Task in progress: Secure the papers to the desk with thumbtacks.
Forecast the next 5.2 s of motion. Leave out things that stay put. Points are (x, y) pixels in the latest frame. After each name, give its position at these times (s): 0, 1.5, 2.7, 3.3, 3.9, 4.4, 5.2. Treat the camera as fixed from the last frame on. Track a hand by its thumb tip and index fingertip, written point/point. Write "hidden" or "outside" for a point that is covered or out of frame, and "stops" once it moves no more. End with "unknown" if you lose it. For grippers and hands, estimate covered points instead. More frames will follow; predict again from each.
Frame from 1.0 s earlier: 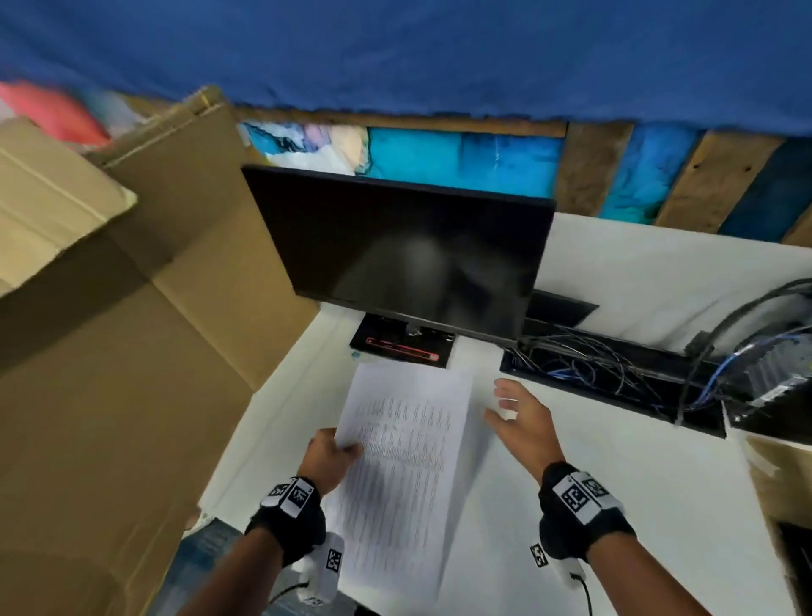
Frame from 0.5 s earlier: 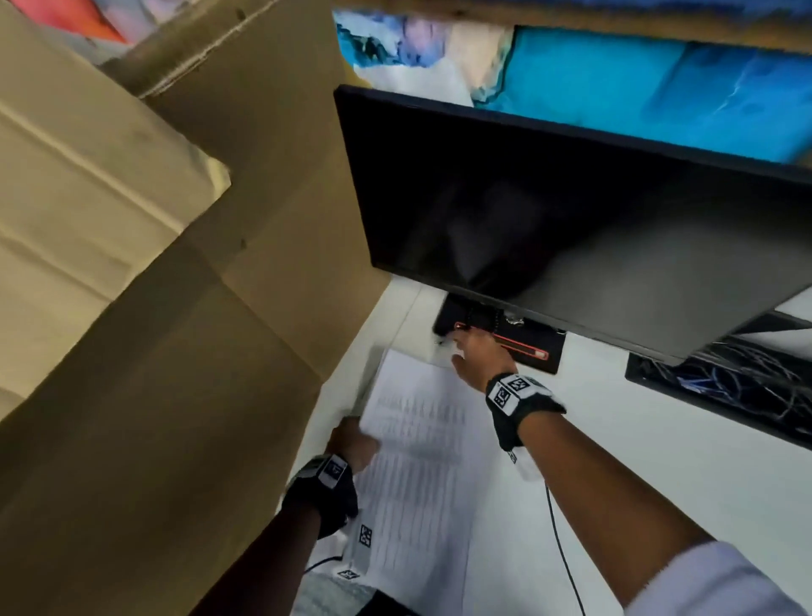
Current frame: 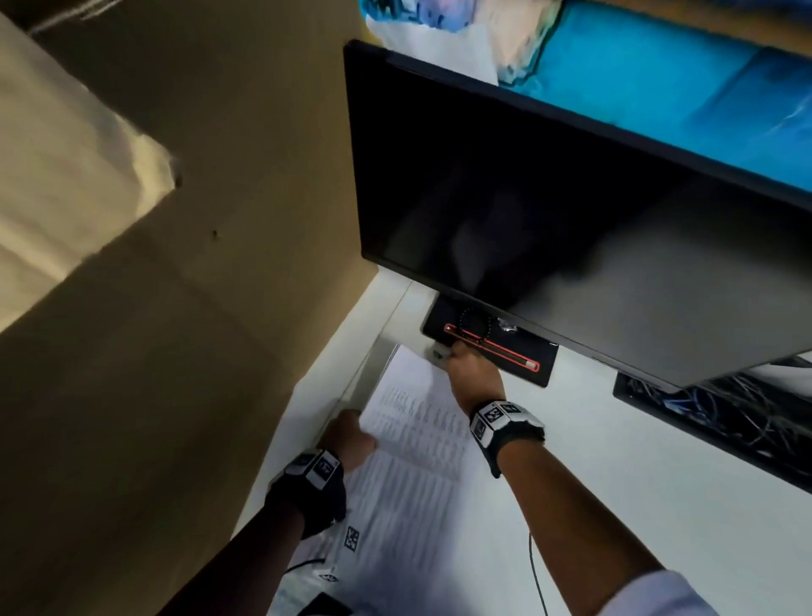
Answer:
stack of printed white papers: (409, 470) (499, 511) (514, 515) stops
small teal binder clip: (439, 354) (616, 430) (617, 435) (626, 434) (625, 440) (625, 443) (613, 448)
left hand: (374, 442)/(377, 435) (476, 477)/(473, 454) (490, 482)/(492, 460) (494, 482)/(490, 457) (494, 480)/(494, 457) stops
right hand: (454, 371)/(447, 364) (629, 440)/(630, 422) (631, 434)/(623, 429) (637, 441)/(632, 432) (639, 444)/(633, 440) (645, 446)/(632, 444) (630, 445)/(617, 445)

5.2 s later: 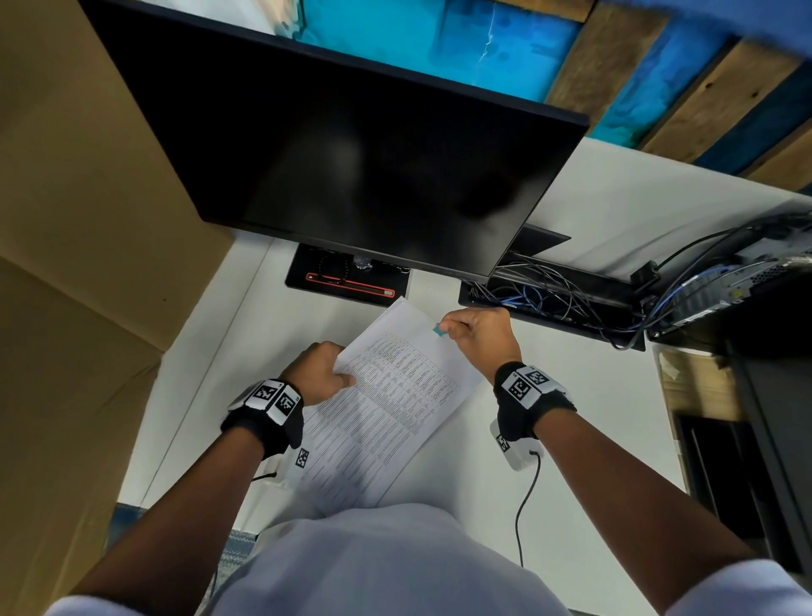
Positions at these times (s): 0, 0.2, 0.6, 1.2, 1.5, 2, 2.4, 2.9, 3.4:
stack of printed white papers: (381, 406) (379, 407) (377, 402) (375, 409) (373, 409) (363, 405) (319, 409) (303, 391) (305, 391)
small teal binder clip: (439, 330) (434, 330) (429, 324) (428, 329) (430, 332) (417, 316) (343, 315) (312, 296) (314, 298)
left hand: (354, 379)/(354, 367) (351, 379)/(353, 366) (349, 378)/(347, 365) (348, 382)/(347, 367) (348, 383)/(346, 368) (331, 392)/(334, 374) (270, 401)/(272, 387) (262, 389)/(250, 340) (271, 396)/(253, 352)
right hand: (448, 323)/(441, 326) (440, 327)/(436, 331) (442, 321)/(440, 320) (426, 330)/(424, 319) (416, 340)/(415, 326) (407, 321)/(410, 310) (395, 330)/(392, 330) (360, 350)/(363, 313) (425, 423)/(421, 388)

